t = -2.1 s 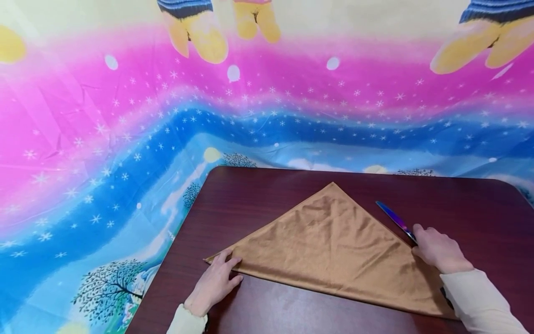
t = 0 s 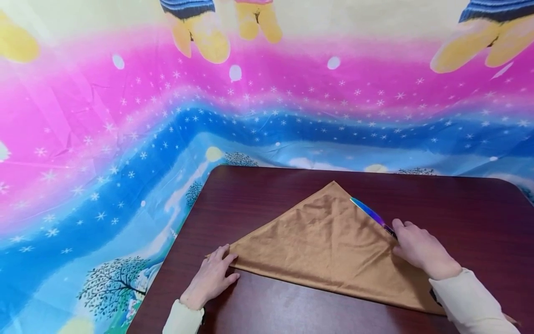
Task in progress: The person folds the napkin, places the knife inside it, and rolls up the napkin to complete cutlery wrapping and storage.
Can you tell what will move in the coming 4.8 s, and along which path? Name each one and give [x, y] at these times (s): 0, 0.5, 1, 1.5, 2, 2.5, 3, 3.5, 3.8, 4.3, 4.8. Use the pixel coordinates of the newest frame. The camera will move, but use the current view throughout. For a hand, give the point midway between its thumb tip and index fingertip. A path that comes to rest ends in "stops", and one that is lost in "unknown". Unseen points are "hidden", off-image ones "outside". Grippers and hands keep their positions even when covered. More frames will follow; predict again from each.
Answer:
iridescent table knife: [389, 230] [369, 235] [353, 243] [347, 249] [342, 258] [339, 269] [337, 275] [338, 279] stops
right hand: [402, 241] [384, 245] [370, 251] [365, 256] [359, 262] [358, 272] [355, 279] [356, 282] [357, 282] [357, 283] [363, 287]

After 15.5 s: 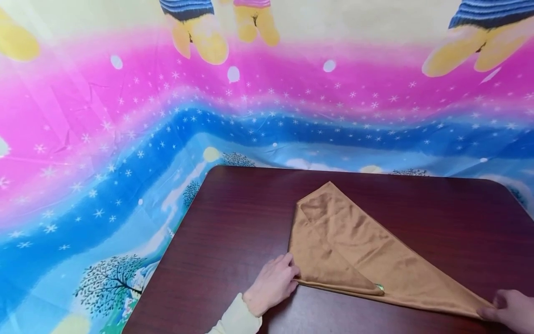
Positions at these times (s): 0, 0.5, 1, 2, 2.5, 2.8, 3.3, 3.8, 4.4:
gold satin napkin: [350, 252] [351, 252] [350, 251] [347, 249] [343, 248] [340, 247] [336, 246] [334, 245] [331, 244]

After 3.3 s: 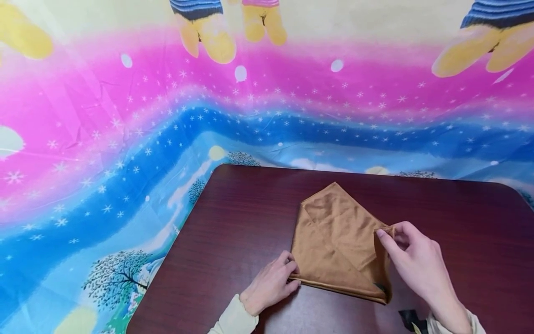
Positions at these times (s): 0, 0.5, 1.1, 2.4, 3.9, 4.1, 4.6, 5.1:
left hand: [301, 280] [302, 280] [301, 277] [302, 269] [291, 274] [290, 275] [292, 277] [298, 282]
right hand: [385, 234] [360, 239] [348, 243] [316, 270] [354, 287] [365, 291] stops

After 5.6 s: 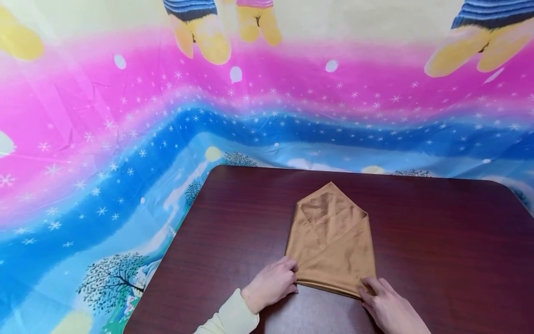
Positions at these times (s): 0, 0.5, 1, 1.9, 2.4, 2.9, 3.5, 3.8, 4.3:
left hand: [298, 290] [293, 283] [286, 281] [287, 265] [287, 267] [285, 269] [286, 265] [292, 262] [294, 274]
right hand: [360, 298] [367, 299] [374, 300] [377, 291] [372, 282] [373, 280] [370, 285] [368, 293] [368, 293]

